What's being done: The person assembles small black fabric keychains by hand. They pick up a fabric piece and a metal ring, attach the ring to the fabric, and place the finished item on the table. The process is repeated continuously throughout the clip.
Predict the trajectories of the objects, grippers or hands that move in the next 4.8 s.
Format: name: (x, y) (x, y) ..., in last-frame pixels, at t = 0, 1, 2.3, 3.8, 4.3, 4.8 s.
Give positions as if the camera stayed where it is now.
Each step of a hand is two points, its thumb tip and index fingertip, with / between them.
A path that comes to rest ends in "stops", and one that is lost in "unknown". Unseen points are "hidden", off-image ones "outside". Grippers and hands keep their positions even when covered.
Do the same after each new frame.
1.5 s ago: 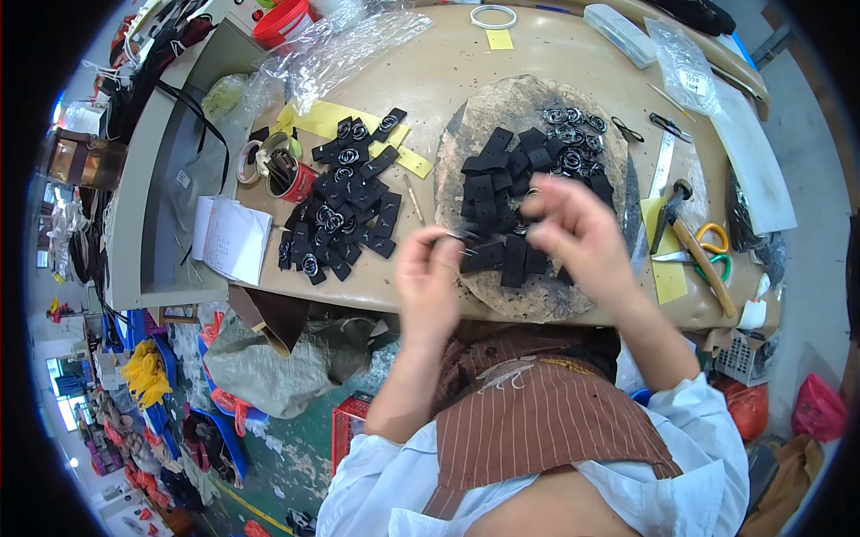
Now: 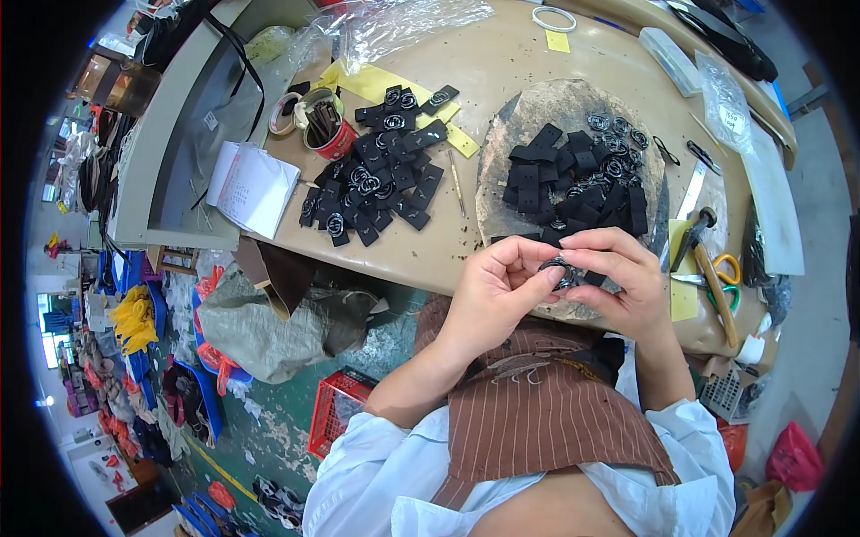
metal flower ring: (562, 275) (560, 283) (562, 296) (590, 290) (580, 282) (575, 278)
left hand: (554, 271)/(558, 253) (555, 285)/(556, 269) (552, 295)/(558, 283) (565, 264)/(575, 236) (560, 283)/(572, 252) (565, 295)/(560, 238)
right hand: (568, 298)/(569, 255) (566, 304)/(567, 280) (574, 306)/(569, 269) (591, 301)/(602, 286) (580, 298)/(592, 282) (585, 287)/(584, 259)

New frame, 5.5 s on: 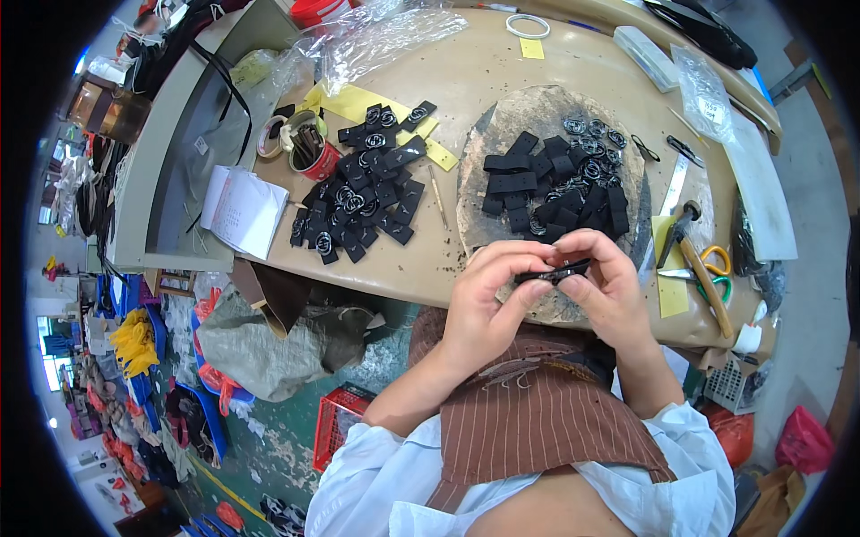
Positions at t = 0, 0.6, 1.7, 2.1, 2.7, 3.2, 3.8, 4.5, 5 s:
metal flower ring: (555, 275) (543, 262) hidden hidden hidden hidden hidden hidden hidden
black fabric strip: (552, 273) (542, 254) hidden hidden hidden hidden hidden hidden hidden
metal flower ring: hidden hidden hidden (608, 163) (551, 247) (552, 273) (549, 313) (584, 268) (566, 279)
black fabric strip: (512, 183) (512, 183) (512, 183) (512, 183) (512, 183) (512, 183) (512, 183) (514, 178) (559, 251)
left hand: (541, 284)/(544, 263) (529, 253)/(532, 248) (540, 250)/(536, 230) (541, 252)/(539, 235) (535, 245)/(537, 234) (542, 267)/(540, 253) (542, 306)/(531, 245) (511, 183)/(510, 169) (542, 260)/(548, 231)
right hand: (560, 285)/(560, 263) (558, 262)/(555, 251) (633, 159)/(634, 153) (610, 167)/(613, 151) (569, 246)/(563, 223) (559, 293)/(565, 270) (559, 324)/(551, 298) (592, 276)/(595, 243) (573, 291)/(580, 275)

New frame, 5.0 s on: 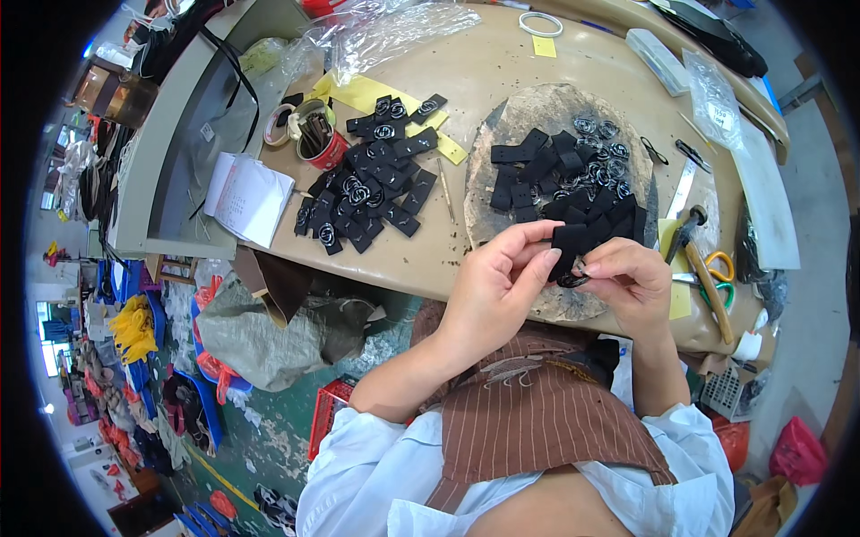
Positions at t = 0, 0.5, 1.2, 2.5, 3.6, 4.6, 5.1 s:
metal flower ring: (574, 277) (572, 279) (565, 256) (562, 283) (464, 208) hidden hidden
black fabric strip: (568, 248) (572, 263) (564, 252) (561, 279) (466, 204) hidden hidden
metal flower ring: hidden hidden hidden hidden hidden (568, 274) (552, 287)
left hand: (551, 257)/(558, 228) (558, 285)/(565, 253) (549, 267)/(546, 245) (550, 292)/(543, 263) (452, 211)/(453, 202) (557, 272)/(557, 263) (546, 290)/(527, 240)
right hand: (580, 289)/(588, 273) (575, 285)/(583, 263) (578, 267)/(575, 241) (567, 295)/(580, 266) (601, 212)/(609, 184) (576, 291)/(574, 259) (553, 307)/(555, 274)

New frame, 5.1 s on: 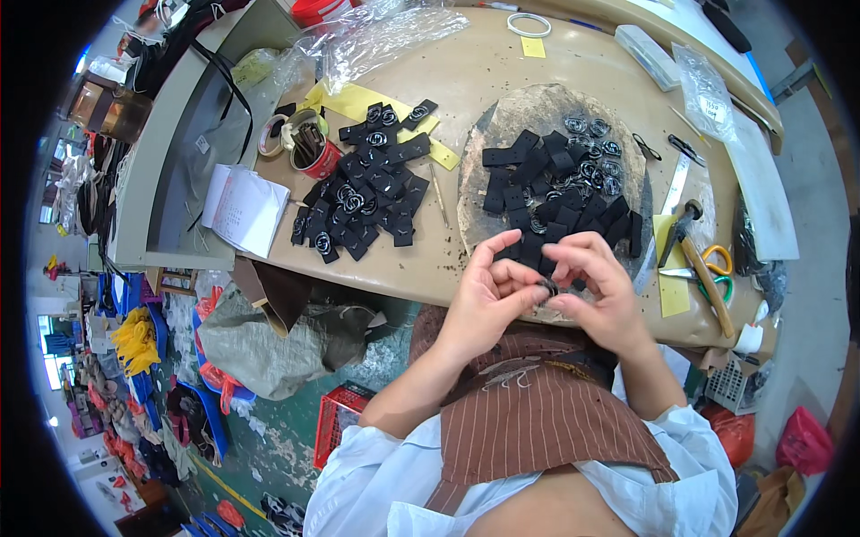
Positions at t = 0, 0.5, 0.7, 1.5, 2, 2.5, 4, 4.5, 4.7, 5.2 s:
metal flower ring: (546, 289) (553, 324) (584, 280) (576, 281) (570, 276) (560, 274) (557, 271) (556, 250) (558, 254) (540, 265)
black fabric strip: hidden hidden hidden (564, 250) (569, 259) (559, 261) (557, 267) (556, 246) (557, 249) (541, 260)
left hand: (540, 293)/(520, 242) (556, 316)/(550, 272) (552, 241)/(535, 230) (551, 249)/(557, 227) (554, 272)/(560, 249) (556, 284)/(557, 248) (544, 278)/(546, 260) (543, 259)/(540, 242) (546, 258)/(549, 248) (524, 261)/(531, 245)
right hand: (547, 309)/(548, 276) (564, 337)/(562, 322) (590, 305)/(597, 294) (579, 295)/(590, 275) (575, 284)/(584, 267) (566, 282)/(571, 258) (564, 283)/(560, 262) (568, 256)/(565, 242) (570, 260)/(564, 245) (553, 268)/(556, 257)

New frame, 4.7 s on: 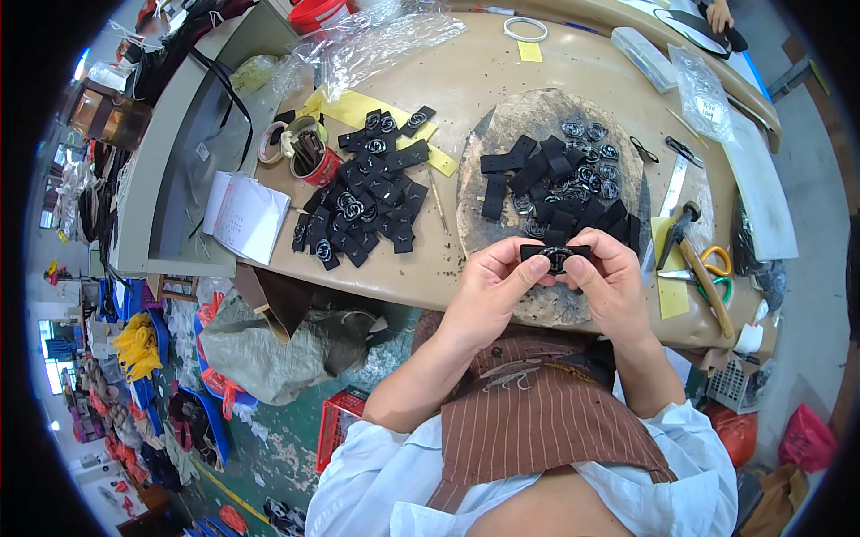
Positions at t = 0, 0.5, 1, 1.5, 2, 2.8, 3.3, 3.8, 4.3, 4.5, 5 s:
metal flower ring: (556, 259) (538, 270) hidden hidden hidden hidden hidden hidden hidden hidden hidden
black fabric strip: (555, 254) (539, 264) hidden hidden hidden hidden hidden hidden hidden hidden hidden
metal flower ring: hidden hidden (605, 185) (546, 260) (545, 279) (551, 314) (577, 278) (558, 282) (561, 282) (563, 284) (554, 262)
black fabric strip: (494, 197) (494, 197) (494, 197) (494, 197) (494, 197) (494, 197) (495, 192) (550, 252) (563, 263) (566, 271) (554, 257)
left hand: (544, 263)/(547, 253) (522, 266)/(530, 250) (384, 197)/(364, 177) (540, 265)/(537, 241) (541, 282)/(535, 265) (547, 302)/(541, 261) (493, 196)/(478, 169) (537, 256)/(539, 219) (548, 282)/(549, 241) (558, 301)/(560, 252) (547, 276)/(537, 244)
right hand: (568, 264)/(562, 250) (551, 273)/(554, 261) (610, 196)/(616, 171) (562, 266)/(551, 242) (555, 303)/(557, 287) (555, 318)/(556, 302) (585, 290)/(590, 262) (568, 294)/(575, 277) (567, 289)/(574, 275) (568, 284)/(576, 265) (565, 270)/(567, 250)

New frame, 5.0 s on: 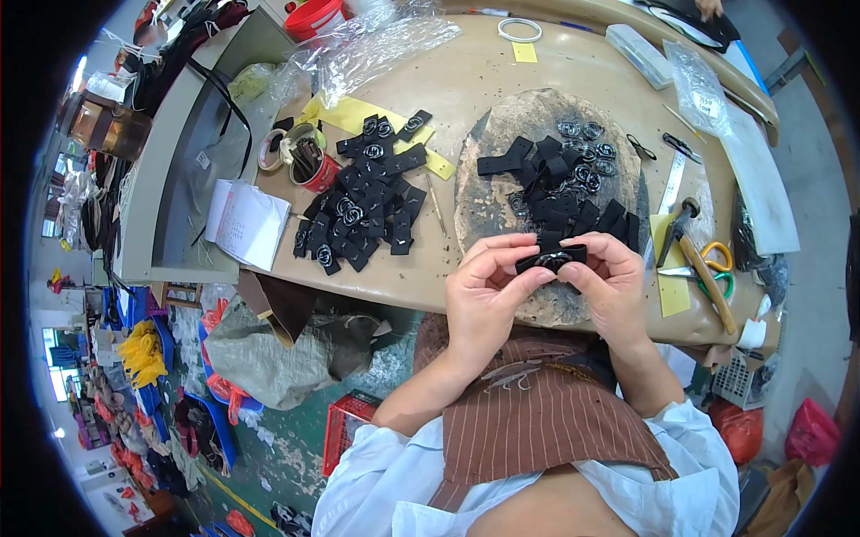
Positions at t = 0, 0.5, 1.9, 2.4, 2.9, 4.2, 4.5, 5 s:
metal flower ring: (552, 262) (546, 281) hidden hidden hidden hidden hidden hidden
black fabric strip: (551, 258) (547, 277) hidden hidden hidden hidden hidden hidden
metal flower ring: hidden hidden (554, 242) (556, 250) (549, 256) (558, 276) (599, 262) (582, 271)
black fabric strip: hidden hidden (525, 177) (525, 177) (525, 177) (525, 177) (532, 167) (542, 185)
left hand: (545, 276)/(535, 245) (535, 289)/(535, 269) (543, 252)/(543, 225) (541, 259)/(546, 240) (531, 253)/(529, 246) (547, 271)/(546, 265) (532, 179)/(519, 161) (530, 198)/(530, 190)
right hand: (564, 270)/(564, 250) (555, 285)/(559, 268) (569, 252)/(576, 231) (565, 252)/(571, 244) (561, 254)/(565, 249) (564, 290)/(565, 263) (603, 271)/(610, 246) (588, 280)/(596, 262)

